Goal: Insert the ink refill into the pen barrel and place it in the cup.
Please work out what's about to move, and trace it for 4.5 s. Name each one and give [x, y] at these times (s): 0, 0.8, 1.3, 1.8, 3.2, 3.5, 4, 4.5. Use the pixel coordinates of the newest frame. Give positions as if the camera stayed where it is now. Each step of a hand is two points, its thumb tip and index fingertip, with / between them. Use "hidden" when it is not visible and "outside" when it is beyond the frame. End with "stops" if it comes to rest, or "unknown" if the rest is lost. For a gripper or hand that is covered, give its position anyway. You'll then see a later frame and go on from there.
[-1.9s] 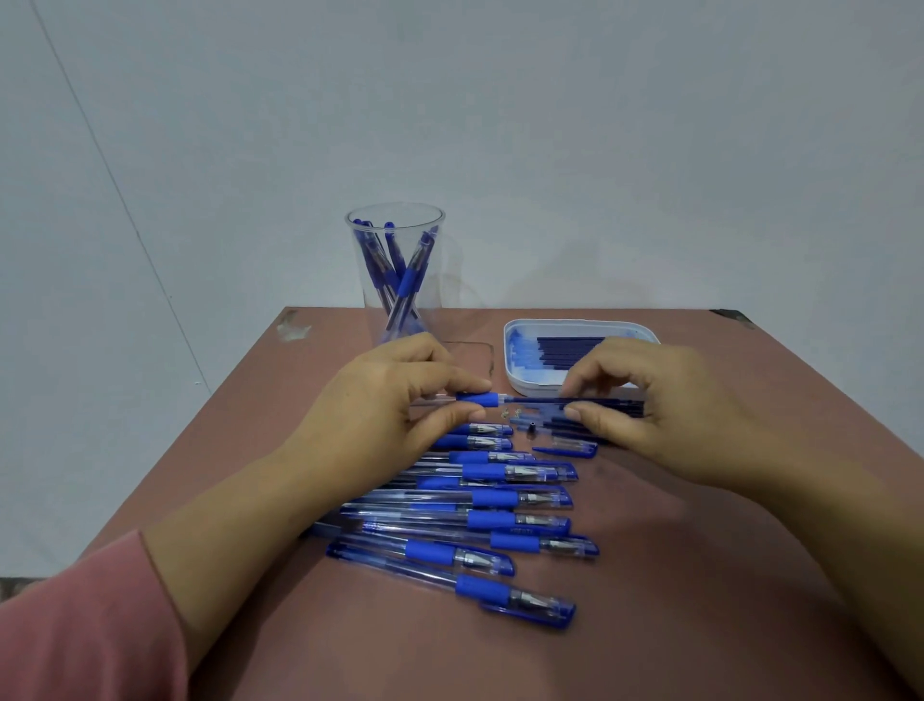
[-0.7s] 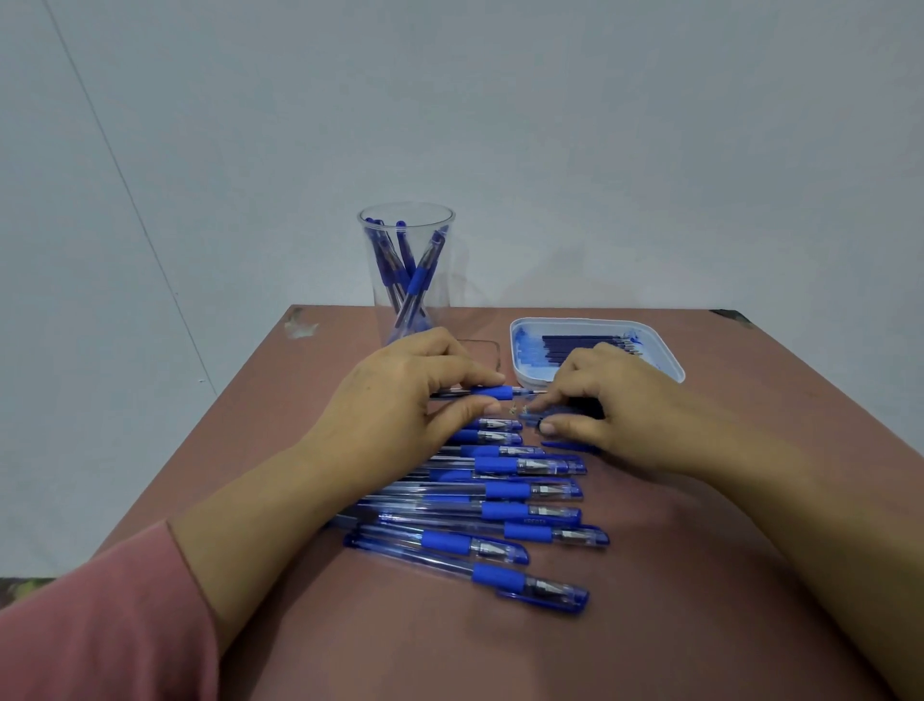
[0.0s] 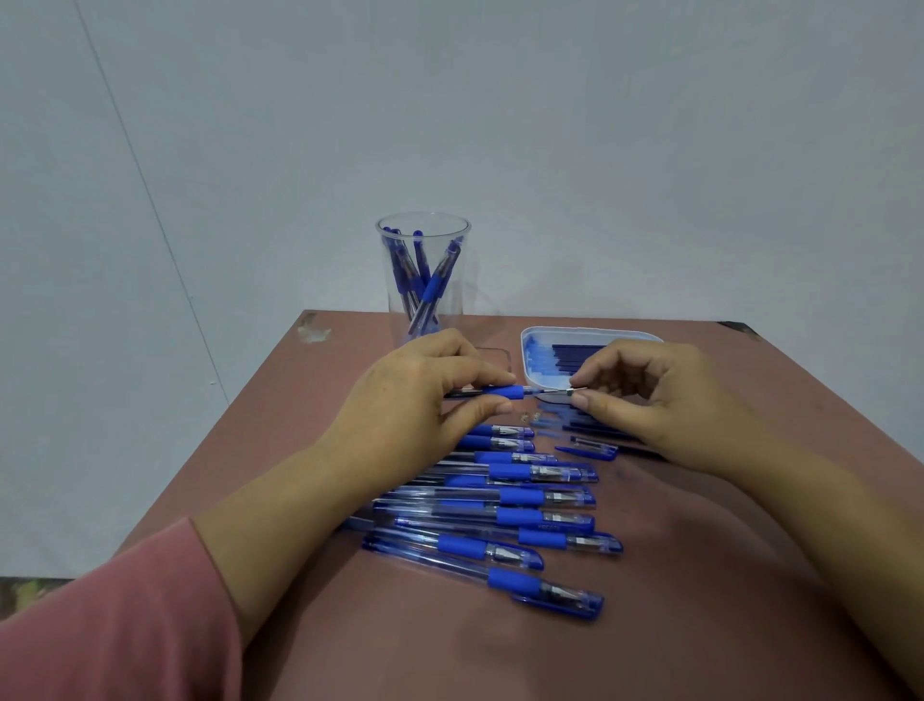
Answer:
clear pen with blue grip: [479, 392] [488, 400] [489, 402] [499, 402] [484, 393] [481, 393] [483, 395] [502, 412]
small metal pen tip: [569, 392] [542, 399] [541, 401] [545, 403] [531, 394] [534, 393] [539, 396] [551, 415]
clear and blue pen cap: [589, 449] [589, 449] [589, 449] [589, 449] [591, 454] [593, 422] [582, 400] [565, 417]
left hand: [508, 398]/[516, 369] [515, 407]/[525, 378] [520, 406]/[528, 379] [514, 399]/[521, 378] [503, 397]/[503, 380] [508, 395]/[506, 378] [510, 400]/[510, 379] [527, 415]/[525, 399]
right hand: [572, 402]/[573, 391] [546, 417]/[541, 382] [545, 406]/[536, 396] [539, 418]/[533, 387] [593, 459]/[584, 441] [597, 432]/[594, 420] [580, 417]/[578, 395] [560, 422]/[557, 405]

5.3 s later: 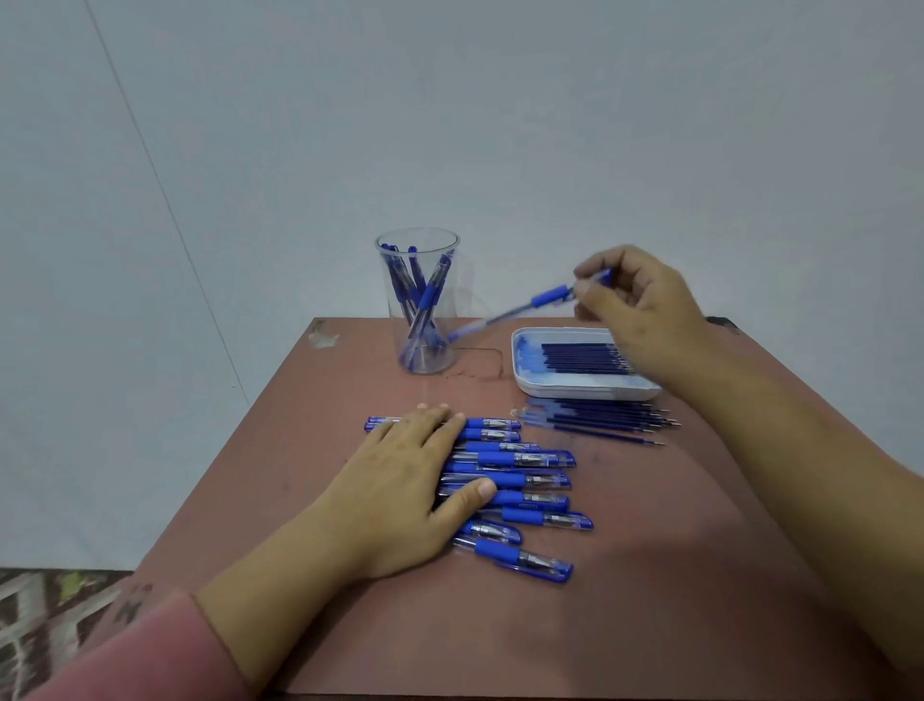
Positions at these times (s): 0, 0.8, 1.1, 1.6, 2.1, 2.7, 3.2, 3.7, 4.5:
clear pen with blue grip: [528, 305] [411, 296] stops
clear and blue pen cap: [591, 283] [391, 248] stops
clear pen with blue grip: [469, 457] [469, 457] [469, 457] [472, 457] [477, 444] [493, 411] [488, 417] [486, 421] [483, 412]
clear and blue pen cap: [547, 460] [547, 460] [547, 460] [541, 459] [543, 439] [558, 402] [549, 412] [570, 417] hidden
small metal pen tip: hidden hidden hidden [524, 459] [527, 438] [546, 403] [536, 412] [538, 418] [528, 409]
left hand: [486, 480]/[468, 402] [486, 481]/[467, 405] [487, 480]/[468, 410] [489, 480]/[469, 408] [490, 472]/[467, 396] [536, 418]/[537, 389] [524, 421]/[537, 412] [519, 428]/[530, 411] [498, 417]/[518, 387]
right hand: [576, 286]/[575, 276] [479, 258]/[476, 244] [538, 405]/[534, 391] [531, 456]/[532, 456] [534, 439]/[535, 439] [550, 403]/[546, 393] [543, 409]/[537, 403] [572, 412]/[571, 406] [526, 410]/[520, 408]

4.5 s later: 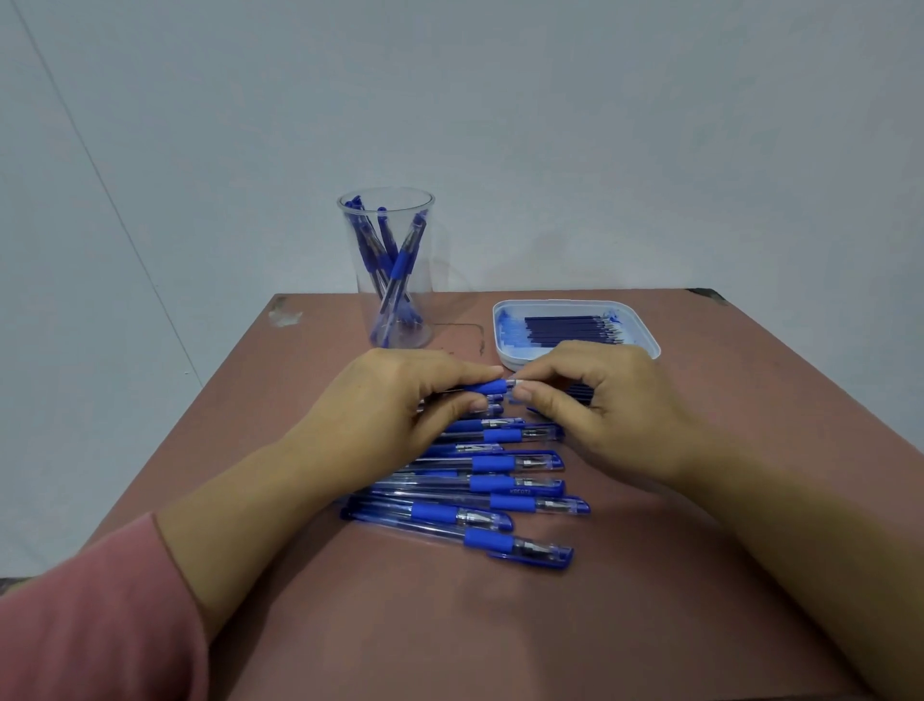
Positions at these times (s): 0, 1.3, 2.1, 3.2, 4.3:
clear pen with blue grip: [465, 390] [465, 392] [456, 385] [446, 377] [452, 390]
small metal pen tip: [515, 384] [513, 387] [537, 374] [533, 422] [533, 422]
blue ink refill: hidden hidden [475, 382] [475, 371] [516, 382]
left hand: [483, 395]/[504, 361] [483, 400]/[505, 362] [479, 390]/[492, 359] [468, 386]/[483, 352] [476, 401]/[495, 366]
right hand: [514, 386]/[506, 384] [509, 392]/[502, 382] [536, 382]/[528, 367] [572, 410]/[561, 397] [559, 387]/[549, 374]

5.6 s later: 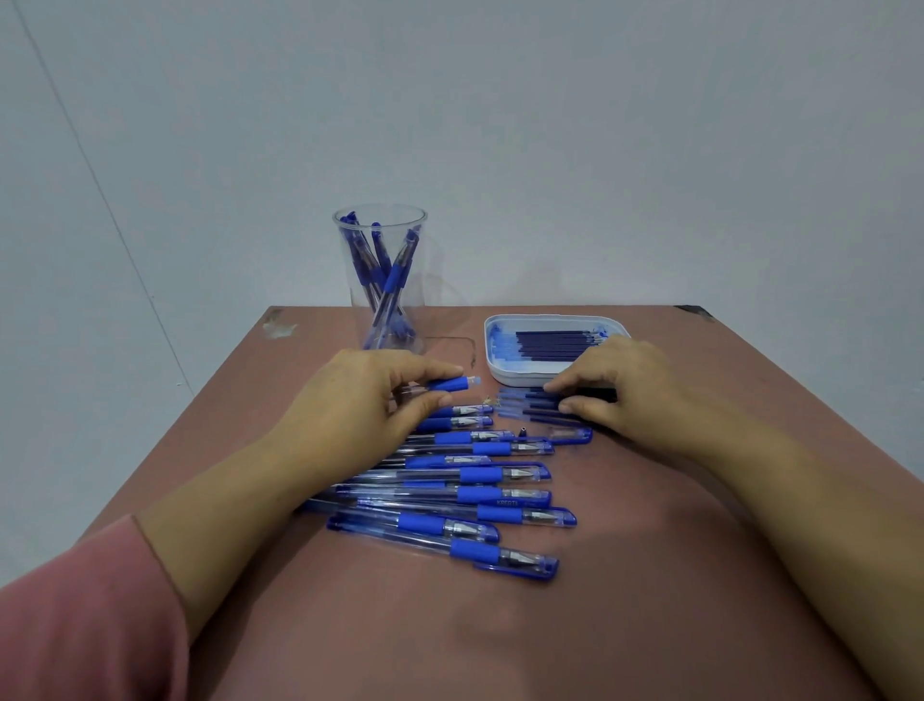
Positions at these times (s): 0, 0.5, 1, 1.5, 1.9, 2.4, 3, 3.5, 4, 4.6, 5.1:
blue ink refill: hidden hidden [556, 362] [558, 363] [557, 324] [559, 375] [545, 383] [543, 383] [501, 393] [445, 392] [442, 393]
right hand: [557, 405]/[539, 387] [565, 353]/[553, 338] [559, 364]/[555, 358] [557, 362]/[549, 354] [562, 332]/[545, 321] [570, 388]/[548, 366] [563, 392]/[537, 371] [549, 390]/[541, 374] [526, 401]/[509, 385] [531, 408]/[504, 393] [520, 428]/[501, 423]

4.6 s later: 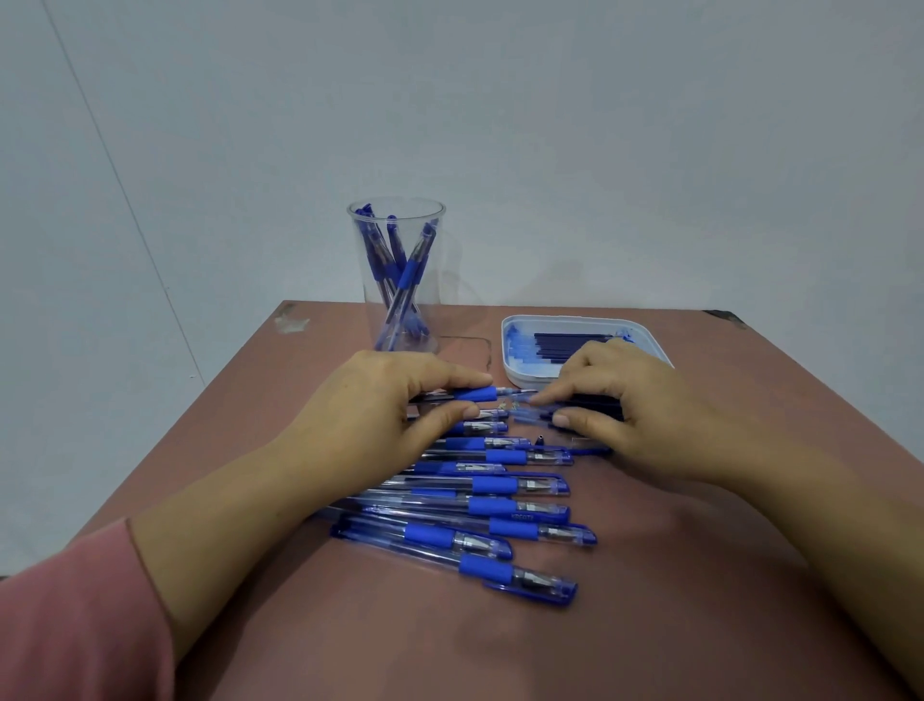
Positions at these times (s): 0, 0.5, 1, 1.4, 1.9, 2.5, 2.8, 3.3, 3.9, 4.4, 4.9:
small metal pen tip: [539, 442] [537, 439] [538, 441] [544, 437] [548, 387] [515, 397] [516, 396] [516, 396] [516, 398] [521, 398] [514, 388]
right hand: [550, 415]/[522, 398] [537, 435]/[517, 430] [546, 426]/[522, 427] [542, 434]/[521, 432] [556, 395]/[544, 382] [516, 404]/[514, 400] [514, 407]/[503, 376] [519, 399]/[505, 382] [522, 396]/[515, 394] [516, 408]/[511, 372] [584, 408]/[573, 373]

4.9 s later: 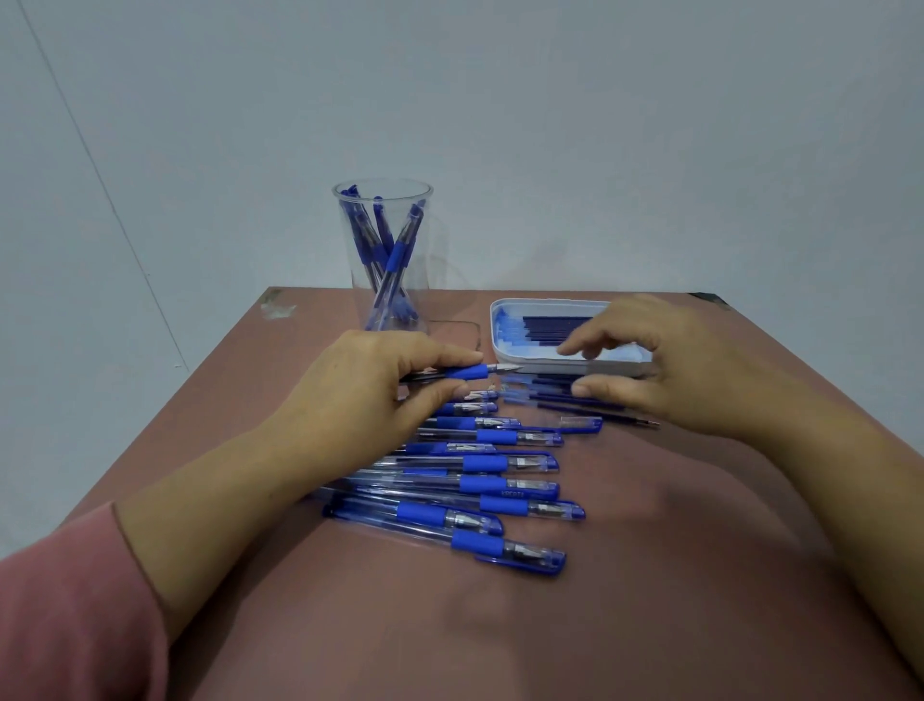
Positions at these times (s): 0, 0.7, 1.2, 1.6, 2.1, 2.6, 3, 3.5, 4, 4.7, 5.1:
clear pen with blue grip: [442, 374] [447, 378] [455, 385] [463, 380] [545, 281] [483, 96] outside [376, 225] stops
clear and blue pen cap: [576, 425] [566, 376] [520, 386] [524, 379] [608, 273] [523, 99] [555, 22] [363, 194] stops
clear capped pen with blue grip: [449, 463] [449, 463] [449, 463] [449, 463] [449, 463] [449, 463] [449, 463] [449, 463] [449, 463] [452, 441] [463, 391]
left hand: [467, 383]/[483, 349] [464, 390]/[483, 353] [475, 398]/[492, 363] [485, 396]/[510, 362] [458, 418]/[438, 343] [438, 444]/[435, 374] [437, 442]/[434, 371] [439, 443]/[436, 371] [438, 441]/[435, 375] [447, 429]/[442, 367] [487, 402]/[498, 361]
right hand: [572, 386]/[560, 352] [562, 392]/[559, 370] [514, 396]/[505, 368] [506, 391]/[501, 368] [575, 284]/[576, 268] [510, 118]/[557, 100] [544, 45]/[573, 15] [438, 171]/[432, 146] [489, 380]/[481, 369] [514, 443]/[520, 431] [533, 393]/[528, 379]

